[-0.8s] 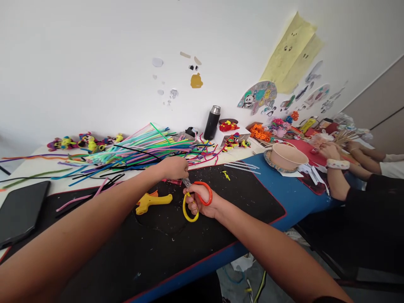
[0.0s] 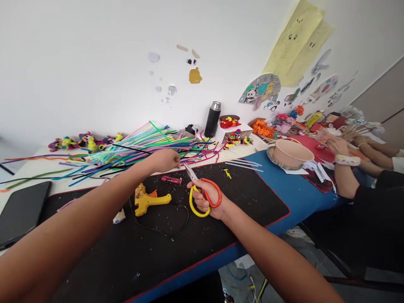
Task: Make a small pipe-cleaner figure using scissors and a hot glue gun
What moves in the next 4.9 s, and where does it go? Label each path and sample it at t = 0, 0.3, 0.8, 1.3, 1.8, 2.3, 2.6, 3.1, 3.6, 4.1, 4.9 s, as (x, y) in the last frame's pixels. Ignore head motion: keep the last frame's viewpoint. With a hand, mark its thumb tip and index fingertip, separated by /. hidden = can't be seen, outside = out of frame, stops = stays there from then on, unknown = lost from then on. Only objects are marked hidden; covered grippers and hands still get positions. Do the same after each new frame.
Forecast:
scissors with red and yellow handles: (200, 189) (203, 181) (204, 178) (202, 180) stops
short pink pipe-cleaner piece: (171, 179) (171, 179) (178, 179) (178, 174) (153, 175) (145, 170) (149, 172) (146, 174) stops
left hand: (178, 164)/(177, 167) (174, 169)/(179, 169) (176, 176)/(179, 181) (180, 173)/(179, 176) (151, 174)/(151, 176) (144, 171)/(143, 169) (152, 173)/(148, 171) (152, 175)/(148, 173) (152, 177)/(149, 173) (151, 175)/(149, 174) (148, 175)/(147, 171)
right hand: (191, 178)/(188, 187) (193, 173)/(195, 183) (202, 180)/(204, 176) (201, 182)/(203, 177) (159, 176)/(160, 182) (149, 171)/(150, 175) (151, 172)/(150, 174) (150, 178)/(149, 178) (150, 179)/(149, 179) (150, 179)/(150, 180) (151, 177)/(147, 176)

